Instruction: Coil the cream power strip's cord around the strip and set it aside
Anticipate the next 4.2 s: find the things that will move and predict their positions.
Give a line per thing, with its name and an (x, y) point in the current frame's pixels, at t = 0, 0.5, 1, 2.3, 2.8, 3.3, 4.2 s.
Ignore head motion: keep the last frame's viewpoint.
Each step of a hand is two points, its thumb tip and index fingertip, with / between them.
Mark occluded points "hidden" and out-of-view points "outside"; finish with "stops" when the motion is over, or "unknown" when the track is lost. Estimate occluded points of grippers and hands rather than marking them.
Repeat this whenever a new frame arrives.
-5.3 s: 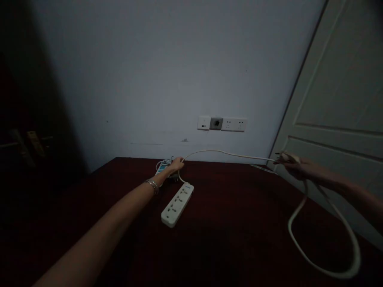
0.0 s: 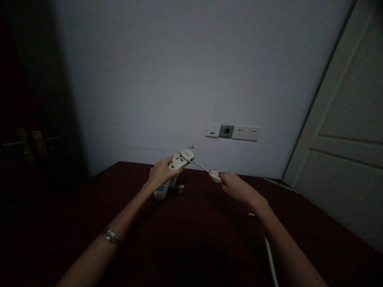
cream power strip with cord: (174, 167) (183, 174) (203, 196) (205, 184) (175, 163) (176, 168) (213, 215)
left hand: (181, 170)/(177, 160) (186, 182)/(183, 168) (202, 209)/(207, 186) (202, 200)/(214, 173) (183, 162)/(176, 144) (182, 170)/(179, 152) (209, 234)/(228, 210)
right hand: (221, 184)/(216, 187) (220, 195)/(218, 201) (227, 192)/(235, 199) (226, 173)/(228, 180) (201, 174)/(204, 180) (213, 183)/(214, 188) (231, 199)/(233, 208)

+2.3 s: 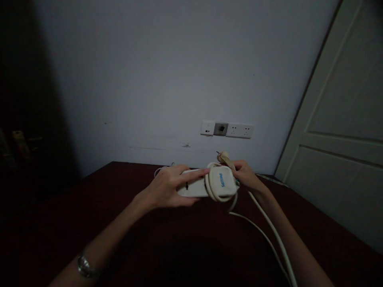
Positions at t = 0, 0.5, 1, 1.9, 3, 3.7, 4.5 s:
cream power strip with cord: (199, 183) (169, 162) (169, 167) (207, 213) (206, 198) (190, 170) (179, 173)
left hand: (196, 198)/(207, 171) (177, 161)/(169, 143) (176, 168)/(173, 150) (203, 232)/(222, 208) (202, 216)/(215, 179) (194, 181)/(192, 155) (187, 175)/(183, 161)
right hand: (219, 170)/(222, 177) (195, 172)/(198, 178) (207, 181)/(208, 186) (224, 196)/(226, 205) (216, 178)/(213, 179) (212, 179)/(212, 177) (217, 197)/(214, 197)

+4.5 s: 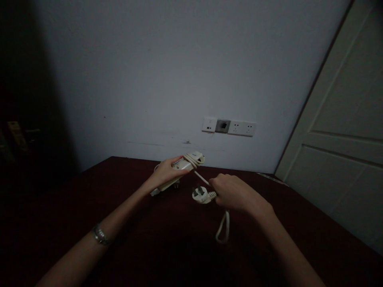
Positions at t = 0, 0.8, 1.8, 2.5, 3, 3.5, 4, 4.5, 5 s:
cream power strip with cord: (180, 169) (198, 209) (207, 198) (183, 164) (186, 166) (174, 166) (193, 194) (208, 211) (205, 208)
left hand: (188, 171)/(184, 157) (197, 220)/(204, 200) (203, 218)/(218, 172) (190, 165)/(184, 143) (190, 163)/(184, 150) (180, 163)/(177, 149) (194, 207)/(204, 180) (204, 223)/(214, 195) (200, 220)/(220, 190)
right hand: (219, 194)/(215, 194) (223, 209)/(229, 210) (247, 147)/(243, 164) (211, 180)/(211, 175) (216, 173)/(218, 177) (211, 183)/(216, 187) (219, 196)/(219, 197) (226, 207)/(223, 190) (226, 193)/(218, 187)

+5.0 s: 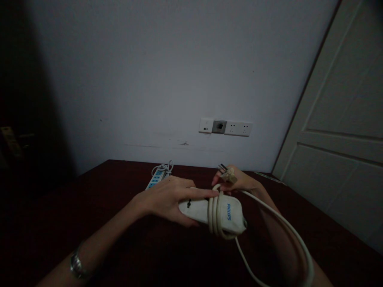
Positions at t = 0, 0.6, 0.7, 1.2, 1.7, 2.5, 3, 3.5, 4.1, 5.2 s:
cream power strip with cord: (200, 210) (161, 159) (160, 162) (181, 181) (207, 213) (201, 193) (172, 166) (168, 168) (190, 189) (210, 225)
left hand: (195, 222)/(215, 191) (166, 154)/(160, 145) (167, 156)/(160, 148) (190, 189)/(189, 169) (207, 233)/(222, 202) (204, 211)/(209, 174) (179, 161)/(171, 150) (175, 160)/(170, 153) (194, 202)/(198, 176) (204, 236)/(229, 207)
right hand: (220, 194)/(213, 188) (205, 195)/(204, 193) (208, 196)/(204, 193) (222, 197)/(215, 203) (232, 183)/(237, 188) (220, 181)/(223, 180) (215, 180)/(212, 179) (202, 194)/(205, 195) (223, 205)/(221, 208) (223, 215)/(218, 205)

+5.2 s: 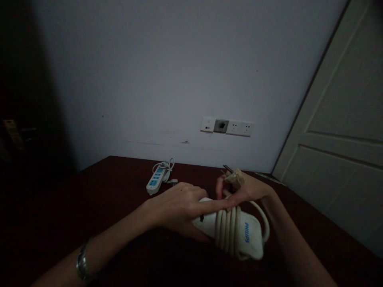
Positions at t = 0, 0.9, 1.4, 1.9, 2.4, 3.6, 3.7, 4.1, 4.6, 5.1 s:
cream power strip with cord: (212, 221) (208, 212) (195, 174) (175, 160) (170, 164) (232, 255) (235, 256) (233, 253) (235, 243) (214, 196)
left hand: (205, 232)/(230, 204) (205, 232)/(222, 188) (199, 190)/(198, 158) (181, 157)/(176, 147) (179, 161)/(173, 154) (229, 281)/(241, 230) (228, 282)/(244, 228) (222, 274)/(243, 219) (222, 274)/(239, 209) (213, 217)/(215, 165)
right hand: (225, 212)/(220, 202) (232, 192)/(225, 190) (211, 185)/(206, 173) (194, 182)/(199, 185) (182, 182)/(184, 202) (238, 144)/(253, 163) (234, 145)/(249, 162) (235, 147)/(248, 161) (229, 149)/(240, 161) (225, 151)/(230, 163)

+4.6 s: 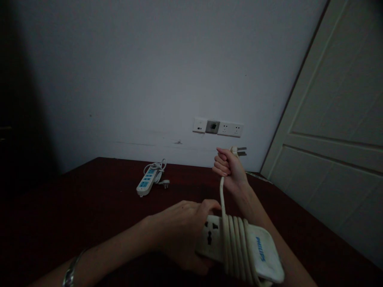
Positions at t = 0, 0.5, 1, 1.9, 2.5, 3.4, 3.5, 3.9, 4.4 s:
cream power strip with cord: (220, 240) (203, 195) (173, 161) (178, 171) (176, 167) (174, 165) (174, 165) (172, 169) (170, 170)
left hand: (208, 272)/(225, 207) (199, 216)/(202, 165) (177, 159)/(176, 152) (185, 169)/(182, 158) (179, 162)/(180, 161) (182, 171)/(168, 152) (183, 171)/(169, 152) (179, 163)/(176, 161) (176, 161)/(179, 166)
right hand: (217, 149)/(227, 160) (214, 151)/(219, 163) (200, 157)/(201, 157) (189, 164)/(194, 167) (183, 169)/(190, 168) (184, 169)/(188, 166) (185, 167)/(188, 164) (187, 164)/(189, 161) (195, 161)/(190, 161)

